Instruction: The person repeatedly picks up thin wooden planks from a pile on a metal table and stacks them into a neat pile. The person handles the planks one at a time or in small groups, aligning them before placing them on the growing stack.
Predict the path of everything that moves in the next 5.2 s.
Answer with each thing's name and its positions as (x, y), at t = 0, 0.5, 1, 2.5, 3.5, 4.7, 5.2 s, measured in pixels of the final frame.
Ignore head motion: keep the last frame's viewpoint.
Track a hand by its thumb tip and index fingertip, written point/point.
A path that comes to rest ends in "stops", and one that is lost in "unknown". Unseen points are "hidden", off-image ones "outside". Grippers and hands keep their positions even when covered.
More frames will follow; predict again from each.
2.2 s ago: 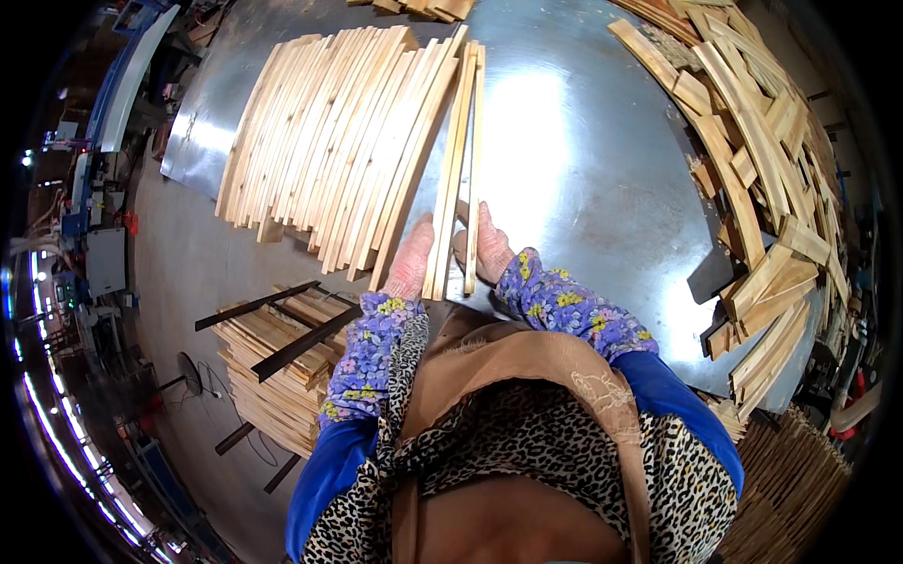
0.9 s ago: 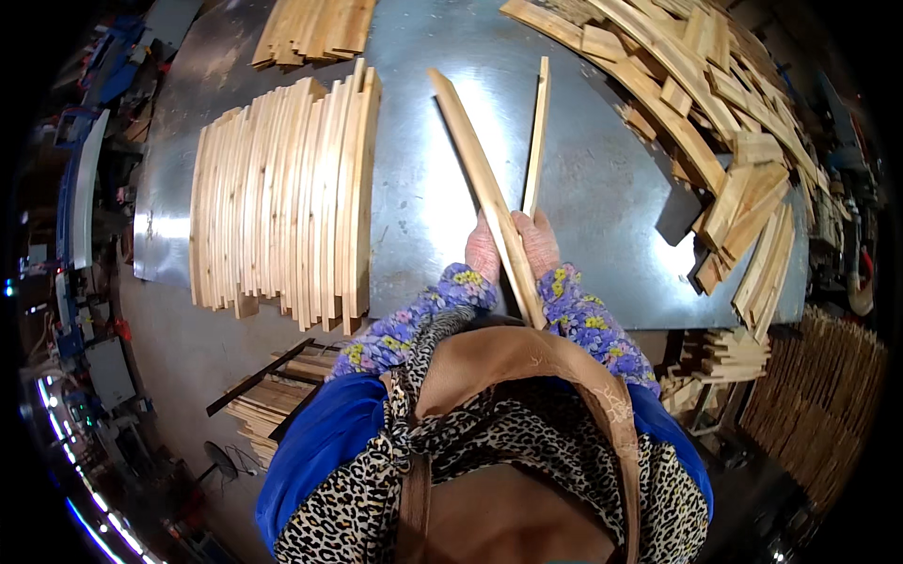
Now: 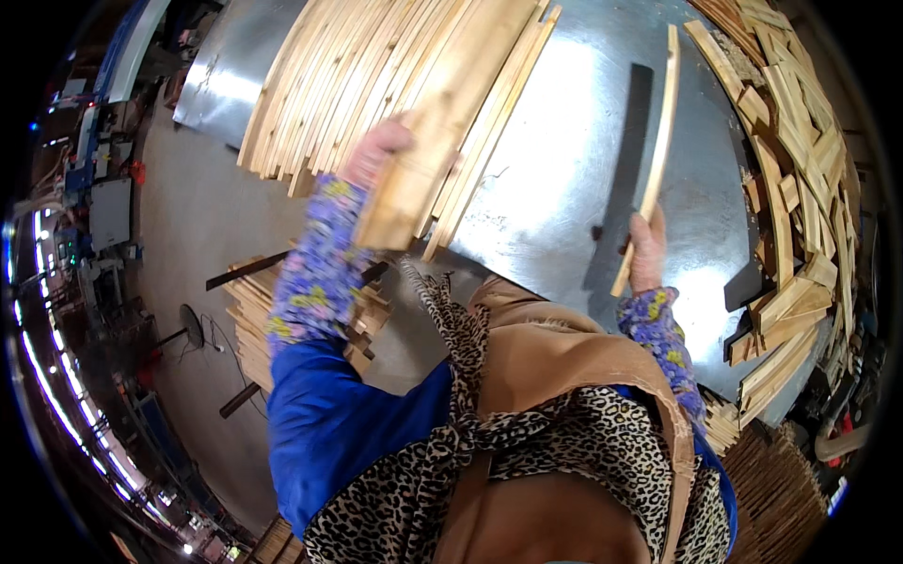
wide knotty wooden plank: (437, 120) (359, 88) stops
pale wooden plank: (656, 162) (718, 227) (675, 285) outside (825, 368) (668, 454) (727, 449)
tan wooden plank: hidden hidden hidden (732, 136) (860, 332) (675, 449) (730, 442)
left hand: (423, 134)/(454, 114) (642, 256)/(618, 212) (617, 302)/(597, 263) unknown
right hand: (634, 212)/(636, 202) (707, 263)/(705, 252) (723, 286)/(728, 251) (743, 234)/(748, 196) (802, 386)/(809, 361) (681, 437)/(670, 442) (750, 389)/(759, 398)

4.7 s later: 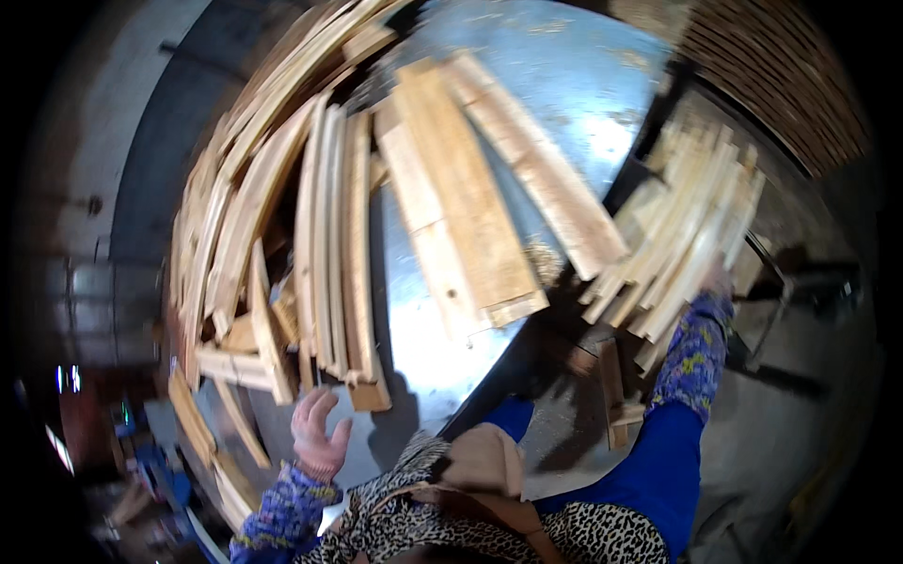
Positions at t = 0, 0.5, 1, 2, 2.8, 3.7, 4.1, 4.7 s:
pale wooden plank: (691, 268) (642, 254) (642, 254) hidden hidden hidden hidden hidden
tan wooden plank: (684, 254) (628, 243) (628, 243) hidden hidden hidden hidden hidden
small bundle of planks: (451, 197) (451, 197) (466, 217) (254, 455) (260, 542) (254, 556) (254, 556) hidden
rough-edged wooden plank: (536, 162) (536, 162) (536, 162) (433, 221) (254, 539) (254, 546) (254, 546) hidden
short golden plank: (243, 423) (243, 423) (243, 423) (243, 423) (243, 423) (241, 450) (242, 504) (172, 473)
bunch of pale planks: hidden (202, 426) (202, 426) (202, 426) (202, 426) (175, 435) (203, 525) (237, 553)
left hand: (322, 448)/(305, 425) (410, 358)/(373, 321) (451, 322)/(410, 286) (275, 546)/(257, 508) outside (254, 506)/(232, 489) (245, 545)/(245, 525) (180, 503)/(180, 501)
right hand: (664, 249)/(676, 257) (460, 287)/(490, 225) (437, 285)/(435, 281) (426, 304)/(449, 273) outside/(292, 553) (229, 444)/(201, 400) (219, 503)/(227, 493) (246, 525)/(239, 506)

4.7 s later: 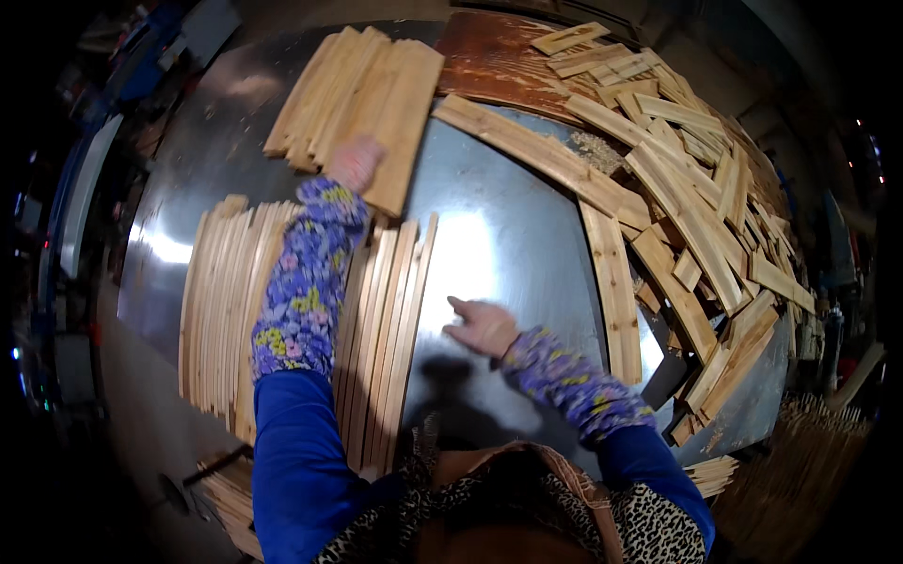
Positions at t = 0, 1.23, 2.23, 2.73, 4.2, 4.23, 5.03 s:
short golden plank: (405, 127) (414, 100) stops
light knotty planks: (614, 289) (451, 344) (452, 331) hidden hidden hidden hidden
bunch of wide planks: hidden hidden (662, 287) (561, 303) (416, 360) stops
long pale plank: hidden hidden (726, 236) (706, 249) (706, 249) (707, 247) (677, 315)
long tan plank: hidden hidden hidden hidden (693, 247) (693, 247) (678, 265)
left hand: (376, 159)/(372, 153) (420, 418)/(400, 394) (672, 321)/(669, 330) (556, 296)/(529, 297) (513, 401)/(495, 371) (525, 391)/(507, 360) (638, 339)/(611, 314)
right hand: (447, 326)/(454, 295) (443, 392)/(446, 385) (715, 231)/(730, 227) (571, 336)/(584, 311) (641, 295)/(655, 285) (658, 281)/(672, 274) (625, 378)/(634, 355)

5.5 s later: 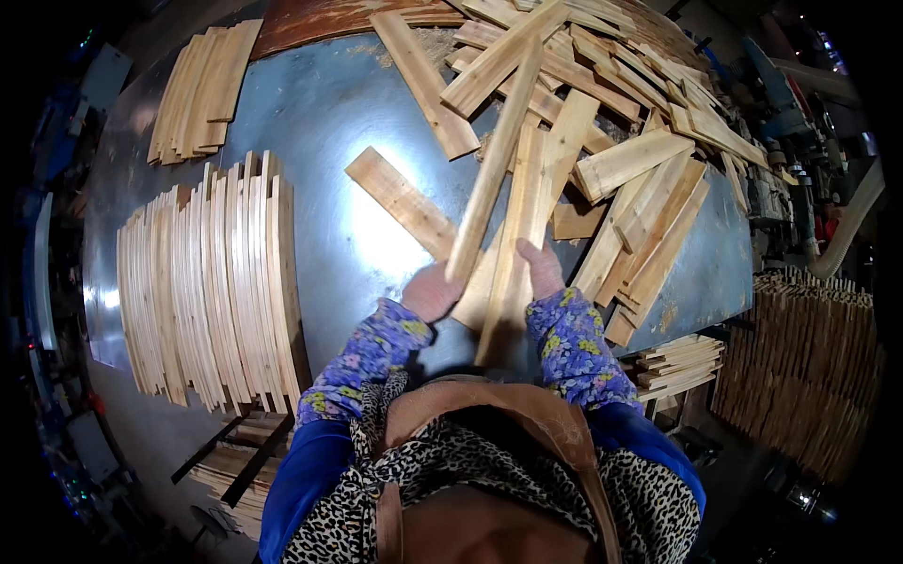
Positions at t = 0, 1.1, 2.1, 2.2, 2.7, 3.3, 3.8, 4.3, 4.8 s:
long pale plank: (515, 240) (290, 220) (290, 220) (290, 220) (290, 220) hidden hidden hidden hidden
long tan plank: (494, 162) (231, 75) (258, 69) stops
wide golden plank: (406, 206) (406, 206) (391, 191) (382, 224) (336, 244) (285, 241) (260, 236) (267, 231) (257, 256)
pair of knotty planks: (423, 85) (423, 85) (416, 79) (433, 88) (425, 204) (400, 208) (317, 248) (331, 265) (331, 265)
brownish wooden plank: (504, 59) (504, 59) (504, 59) (504, 59) (504, 59) (504, 59) (504, 59) (439, 204) (373, 255)
left hand: (473, 282)/(456, 276) (195, 132)/(198, 133) (319, 222)/(299, 184) (297, 275)/(274, 254) (315, 263)/(358, 272) (284, 290)/(303, 267) (322, 299)/(333, 302) (286, 325)/(249, 299) (273, 320)/(253, 299)
right hand: (521, 240)/(522, 233) (328, 231)/(343, 188) (470, 153)/(488, 121) (481, 166)/(493, 142) (452, 278)/(439, 261) (362, 327)/(369, 291) (333, 317)/(333, 289) (461, 254)/(479, 217) (376, 242)/(372, 242)

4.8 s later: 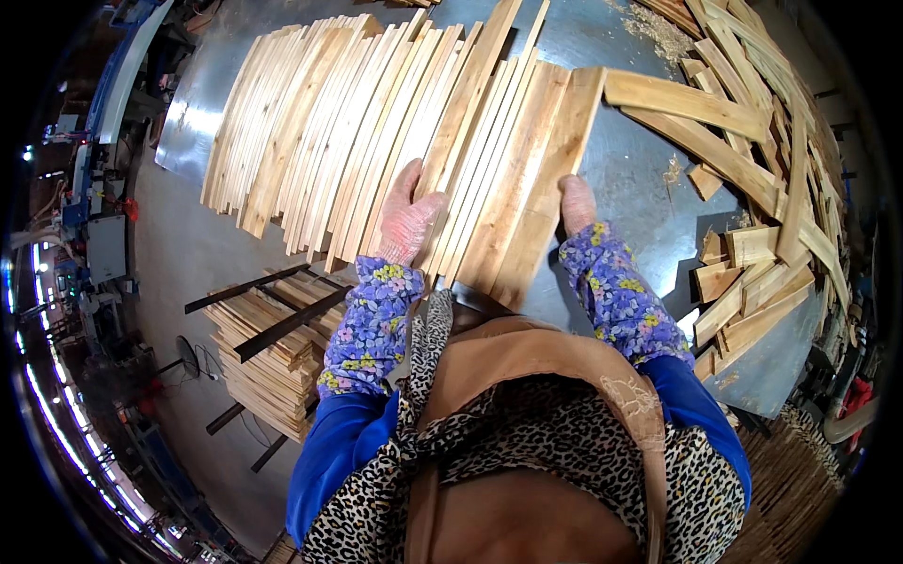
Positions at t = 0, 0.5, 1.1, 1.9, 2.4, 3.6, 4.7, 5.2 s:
wide golden plank: (463, 120) (485, 125) (401, 115) (272, 150) stops
brownish wooden plank: (553, 183) (507, 185) (497, 178) hidden hidden hidden hidden hidden
smooth golden plank: hidden (633, 95) (582, 31) (582, 86) (583, 53) outside stops
tan wooden plank: hidden hidden (577, 63) (620, 88) (624, 144) (545, 125) (545, 125) hidden
long wide plank: hidden hidden hidden hidden hidden (677, 142) (553, 155) (614, 84)
short tan plank: hidden hidden hidden hidden hidden hidden (617, 147) (607, 54)
left hand: (442, 193)/(415, 162) (442, 139)/(481, 126) (427, 138)/(434, 76) (571, 154)/(567, 152) (567, 125)/(557, 122) (584, 190)/(572, 133) (545, 206)/(539, 199) (604, 121)/(589, 107)
right hand: (558, 173)/(547, 170) (524, 167)/(533, 169) (612, 102)/(640, 81) (645, 138)/(668, 104) (636, 225)/(662, 193) (663, 144)/(654, 147) (641, 164)/(625, 155) (723, 220)/(747, 230)

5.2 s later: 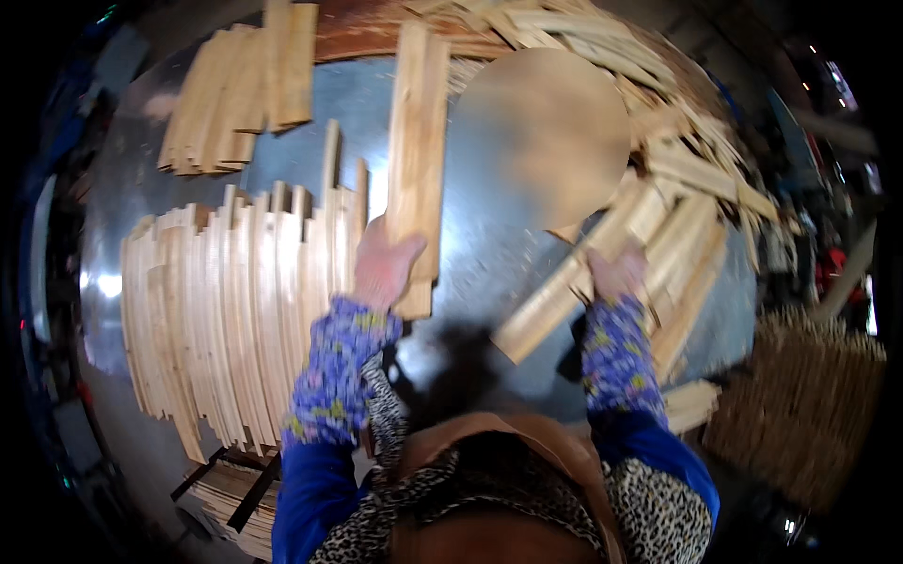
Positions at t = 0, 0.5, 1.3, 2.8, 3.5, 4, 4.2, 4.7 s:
long wide plank: (420, 183) (288, 65) (288, 65) (288, 65) hidden hidden hidden hidden
short tan plank: (411, 141) (313, 40) (313, 40) (313, 40) hidden hidden hidden hidden
knotty golden plank: hidden hidden (476, 318) (393, 290) (382, 307) (372, 325) (372, 325) (358, 295)
light wooden plank: hidden (632, 164) (466, 209) (326, 57) (255, 107) (255, 107) hidden hidden
pale knotty plank: hidden hidden hidden hidden (351, 294) (219, 331) (171, 355) (171, 380)
long wooden plank: hidden hidden hidden hidden (667, 257) (558, 227) (532, 221) (479, 194)
left hand: (418, 238)/(403, 223) (371, 80)/(346, 66) (464, 347)/(445, 342) (405, 402)/(386, 372) (417, 378)/(410, 345) (225, 360)/(192, 331) (194, 392)/(161, 384) (409, 361)/(376, 332)
right hand: (592, 249)/(625, 238) (600, 249)/(642, 236) (529, 211)/(521, 183) (325, 42)/(340, 31) (386, 305)/(368, 295) (457, 228)/(466, 193) (548, 252)/(532, 197) (529, 173)/(542, 146)

